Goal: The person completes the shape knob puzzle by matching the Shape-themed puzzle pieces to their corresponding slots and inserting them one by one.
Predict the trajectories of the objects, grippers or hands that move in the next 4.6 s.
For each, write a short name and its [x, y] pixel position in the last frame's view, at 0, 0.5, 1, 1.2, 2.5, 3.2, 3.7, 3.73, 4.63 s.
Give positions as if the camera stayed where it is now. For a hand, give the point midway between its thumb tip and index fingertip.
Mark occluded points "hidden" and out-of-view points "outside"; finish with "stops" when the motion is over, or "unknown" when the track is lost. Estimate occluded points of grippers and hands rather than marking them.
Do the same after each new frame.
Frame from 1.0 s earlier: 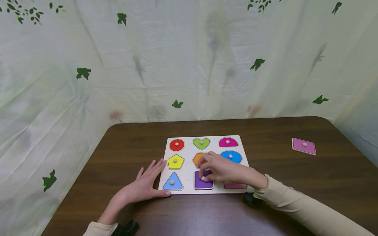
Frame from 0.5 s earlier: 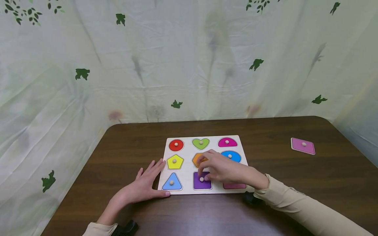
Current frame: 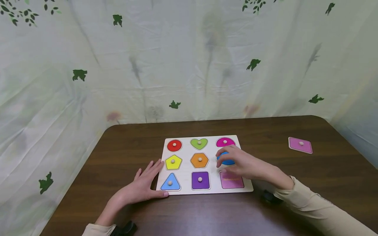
pink rectangle puzzle piece with knob: [300, 146] [300, 146] [300, 146] [300, 146] [301, 145] [301, 146] [299, 145] [298, 145] [280, 147]
right hand: [215, 170] [234, 166] [256, 155] [265, 151] [293, 143] [296, 143] [293, 143] [293, 144] [273, 146]

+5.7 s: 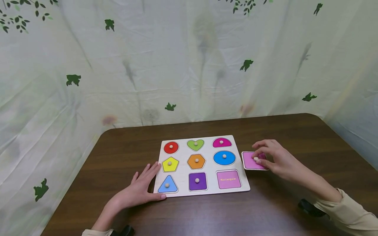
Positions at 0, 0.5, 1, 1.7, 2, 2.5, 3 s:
pink rectangle puzzle piece with knob: [255, 161] [244, 171] [236, 176] [229, 179] stops
right hand: [248, 161] [238, 171] [229, 176] [222, 179] [222, 178] [221, 179] [224, 176]

